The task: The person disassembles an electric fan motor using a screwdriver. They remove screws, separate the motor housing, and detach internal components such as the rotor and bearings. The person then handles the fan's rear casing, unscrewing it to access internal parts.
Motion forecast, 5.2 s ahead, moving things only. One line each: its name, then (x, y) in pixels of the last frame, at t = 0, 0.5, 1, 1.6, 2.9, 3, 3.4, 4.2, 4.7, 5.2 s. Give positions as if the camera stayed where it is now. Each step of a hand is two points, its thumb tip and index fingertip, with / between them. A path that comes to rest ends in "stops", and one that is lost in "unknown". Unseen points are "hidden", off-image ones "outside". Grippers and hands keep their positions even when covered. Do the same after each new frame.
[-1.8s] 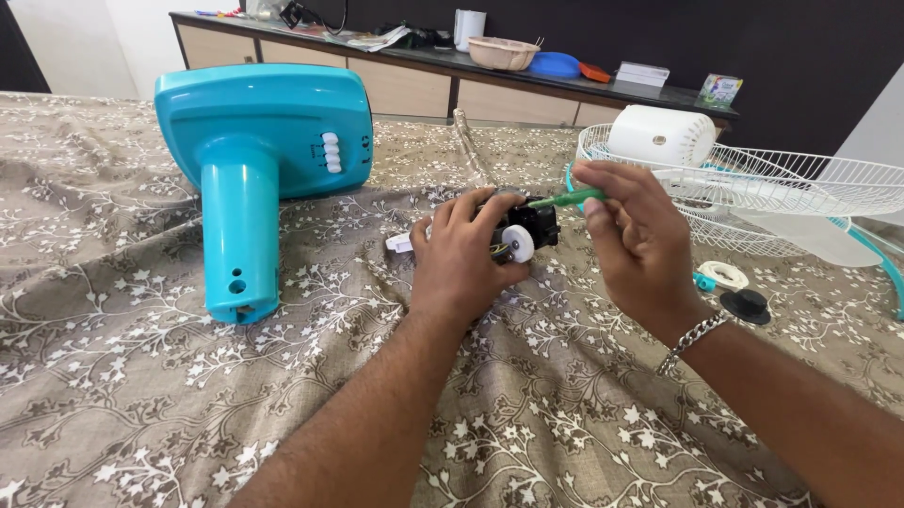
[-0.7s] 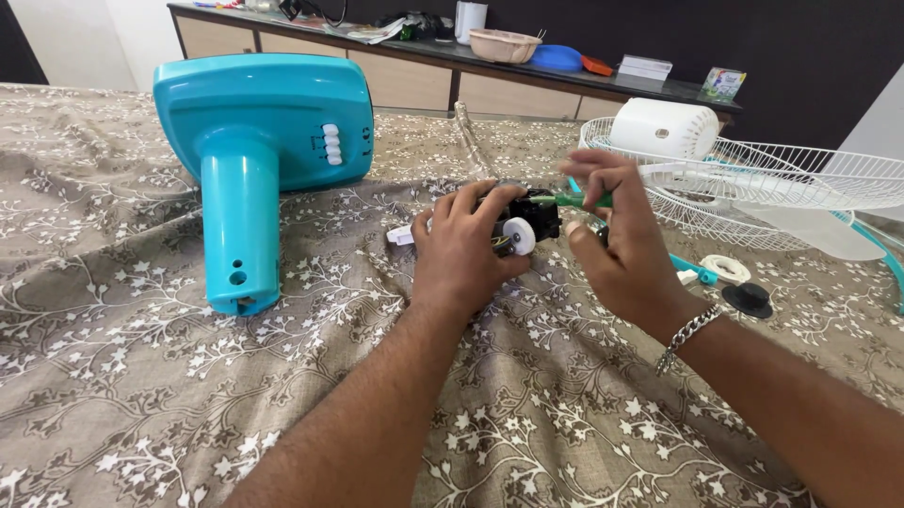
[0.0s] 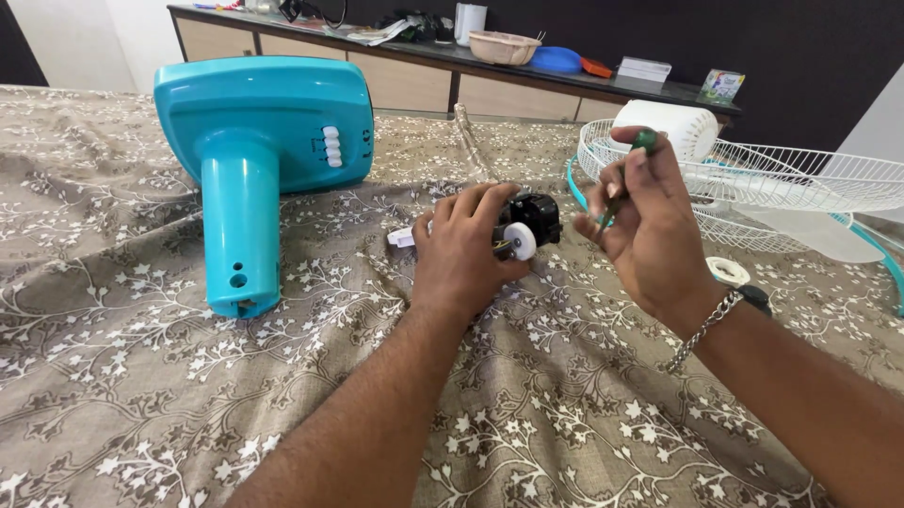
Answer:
green-handled screwdriver: (629, 169) (585, 213) (559, 216) (553, 215) (552, 213) (553, 211) (548, 207) (558, 206) (554, 206) (569, 200)
right hand: (641, 158)/(614, 150) (543, 242)/(565, 233) (533, 237)/(557, 226) (541, 245)/(557, 225) (543, 237)/(559, 221) (540, 238)/(560, 224) (546, 240)/(558, 222) (548, 236)/(564, 232) (546, 239)/(557, 222) (544, 235)/(550, 231)

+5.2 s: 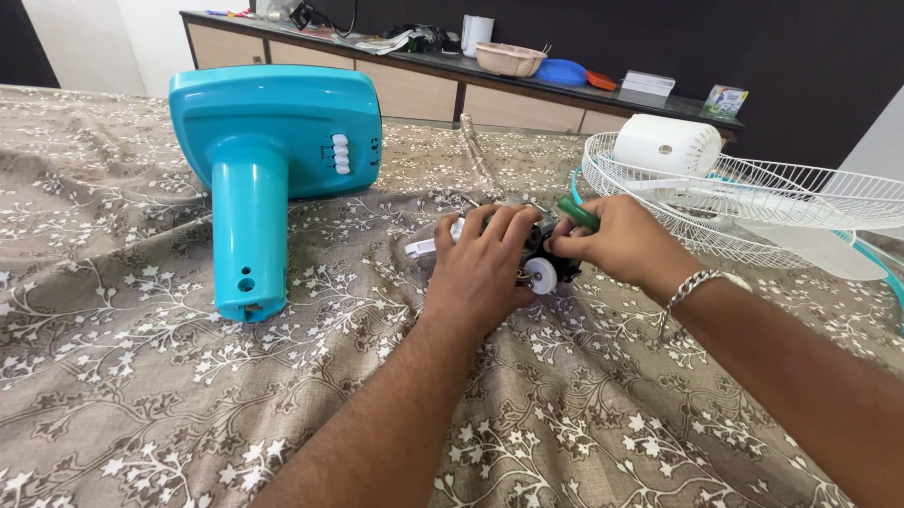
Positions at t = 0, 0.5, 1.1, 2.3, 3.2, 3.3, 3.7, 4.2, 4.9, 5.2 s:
green-handled screwdriver: (578, 214) (564, 231) (566, 238) (635, 261) (601, 265) (600, 264) (604, 261) (613, 257) (597, 263) (607, 258)
fan motor with black gearbox and white bracket: (524, 248) (523, 252) (524, 253) (531, 255) (533, 241) (533, 240) (534, 240) (540, 242) stops
left hand: (527, 303)/(532, 213) (527, 306)/(536, 217) (529, 306)/(537, 218) (534, 307)/(540, 219) (526, 280)/(538, 235) (535, 284)/(537, 234) (559, 288)/(539, 237) (513, 283)/(526, 264) (540, 292)/(568, 215) (525, 294)/(558, 209)
right hand: (552, 249)/(558, 245) (547, 255)/(566, 235) (549, 256)/(563, 240) (618, 281)/(625, 279) (573, 274)/(578, 280) (572, 273)/(574, 274) (577, 266)/(578, 264) (589, 262)/(595, 260) (577, 279)/(586, 228) (581, 273)/(589, 237)

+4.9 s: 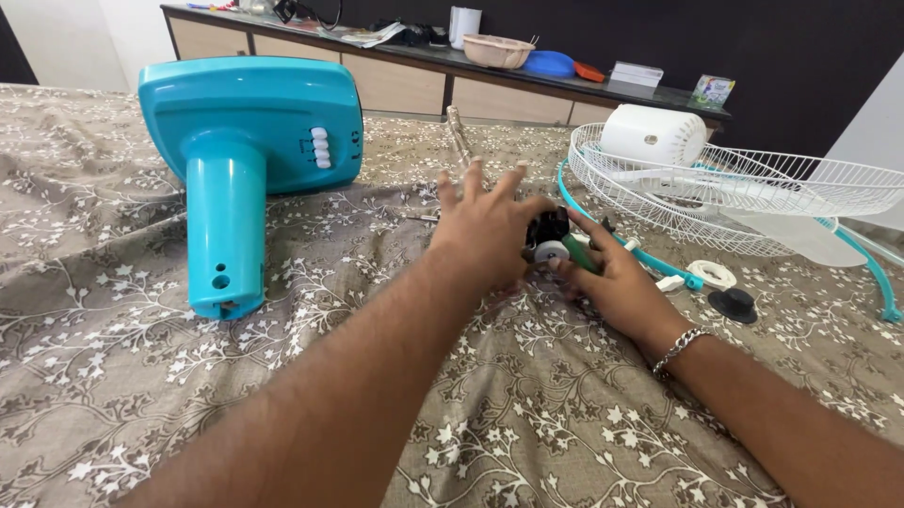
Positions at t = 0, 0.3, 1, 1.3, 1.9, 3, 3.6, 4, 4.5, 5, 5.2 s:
green-handled screwdriver: (579, 253) (588, 248) (582, 214) (595, 212) (615, 213) (594, 240) (583, 232) (591, 239) (569, 225) (570, 224) (577, 226)
fan motor with black gearbox and white bracket: (523, 230) (524, 232) (501, 232) (509, 230) (502, 231) (500, 229) (502, 232) (506, 236) (500, 227) stops
flat metal link arm: hidden hidden hidden (548, 249) hidden (509, 254) (513, 258) (508, 266) (509, 254) stops
left hand: (521, 283)/(548, 204) (506, 286)/(538, 199) (522, 270)/(557, 203) (530, 273)/(547, 208) (549, 252)/(541, 209) (542, 242)/(531, 204) (552, 249)/(535, 210) (544, 274)/(533, 226) (539, 244)/(524, 203) stops
right hand: (559, 269)/(568, 217) (563, 263)/(571, 227) (546, 223)/(542, 229) (561, 212)/(545, 219) (606, 214)/(585, 221) (569, 242)/(575, 230) (569, 232)/(583, 215) (567, 240)/(583, 227) (568, 237)/(563, 215) (582, 238)/(576, 223) (578, 231)/(578, 219)

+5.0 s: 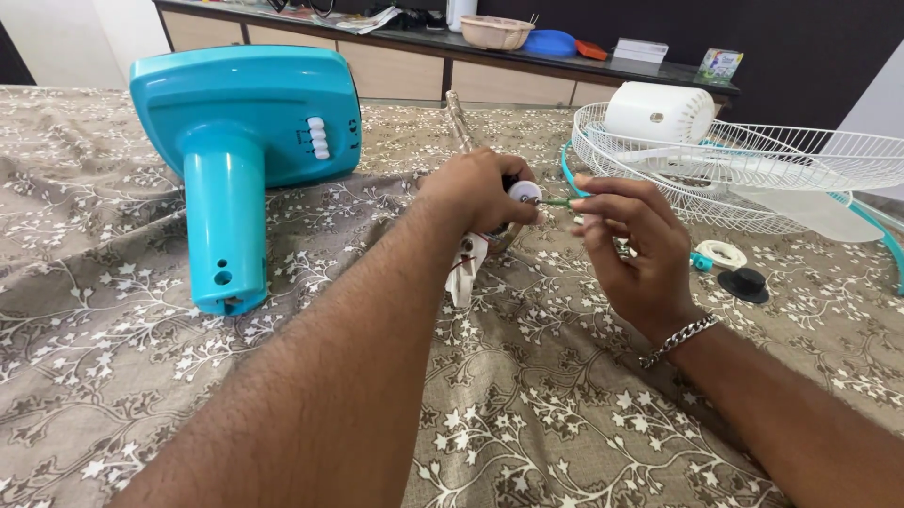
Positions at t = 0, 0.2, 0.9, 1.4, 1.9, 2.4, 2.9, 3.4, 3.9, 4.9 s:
green-handled screwdriver: (573, 205) (581, 207) (578, 207) (569, 206) (577, 211) (588, 209) (606, 215) (588, 218) (588, 219) (600, 212)
fan motor with black gearbox and white bracket: (500, 209) (500, 208) (500, 209) (499, 210) (500, 209) (501, 206) (501, 208) (503, 214) (505, 215) (513, 222)
small metal screw: (530, 199) (530, 199) (530, 199) (530, 199) (530, 199) (530, 199) (530, 199) (536, 208) (539, 210) (555, 211)
left hand: (536, 227)/(526, 191) (538, 227)/(527, 192) (550, 216)/(537, 182) (549, 215)/(542, 186) (550, 218)/(542, 189) (547, 217)/(538, 188) (549, 221)/(538, 190) (553, 227)/(545, 195) (556, 226)/(544, 197) (556, 266)/(551, 208)
right hand: (586, 219)/(579, 204) (581, 212)/(581, 199) (590, 223)/(583, 207) (571, 232)/(577, 211) (571, 227)/(573, 209) (578, 219)/(586, 196) (577, 212)/(575, 228) (553, 209)/(555, 231) (549, 214)/(558, 221) (563, 219)/(567, 221)

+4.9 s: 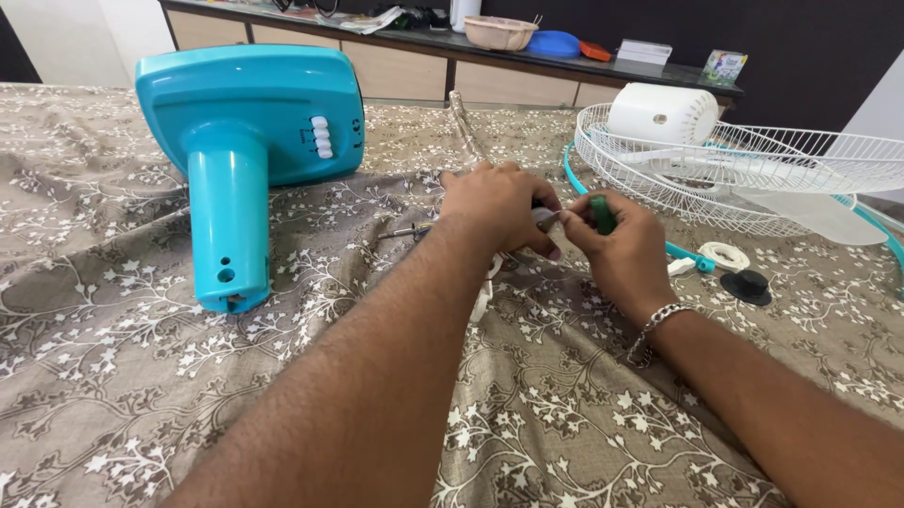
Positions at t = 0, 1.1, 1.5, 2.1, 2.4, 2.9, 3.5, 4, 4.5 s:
green-handled screwdriver: (602, 214) (612, 215) (616, 215) (637, 230) (656, 215) (582, 250) (607, 223) (614, 240) (609, 244)
flat metal link arm: hidden (526, 257) (527, 255) (531, 253) (531, 254) (545, 236) (606, 193) (586, 220) (572, 249)
left hand: (558, 267)/(553, 210) (563, 235)/(550, 221) (562, 237)/(548, 222) (556, 235)/(552, 222) (566, 229)/(549, 219) (567, 206)/(550, 201) (578, 235)/(544, 196) (560, 239)/(544, 193) (534, 264)/(549, 197)
right hand: (565, 221)/(569, 222) (572, 220)/(581, 217) (576, 221)/(587, 225) (610, 243)/(614, 239) (626, 209)/(629, 213) (541, 270)/(553, 262) (582, 223)/(578, 233) (596, 247)/(600, 248) (585, 253)/(592, 242)

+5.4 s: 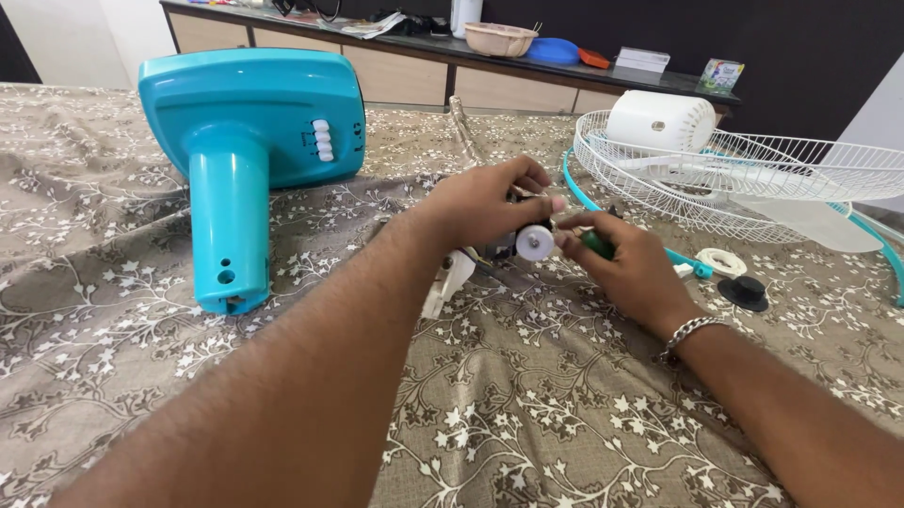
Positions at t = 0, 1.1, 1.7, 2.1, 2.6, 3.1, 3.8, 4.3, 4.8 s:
green-handled screwdriver: (597, 244) (564, 268) (572, 261) (568, 265) (564, 269) (568, 260) (572, 271) (573, 265) (574, 260)
fan motor with black gearbox and white bracket: (504, 234) (490, 231) (466, 228) (468, 231) (468, 231) (470, 229) (471, 234) (475, 240) (478, 239)
left hand: (561, 206)/(542, 184) (440, 242)/(420, 213) (380, 193)/(362, 202) (365, 185)/(342, 184) (490, 187)/(424, 149) (474, 269)/(511, 192) (429, 205)/(380, 201) (459, 207)/(429, 195) (514, 245)/(481, 183)
right hand: (563, 243)/(566, 231) (529, 273)/(544, 241) (538, 266)/(543, 263) (534, 272)/(542, 267) (532, 277)/(534, 273) (537, 266)/(535, 260) (538, 283)/(538, 268) (537, 266)/(572, 296) (536, 259)/(541, 264)

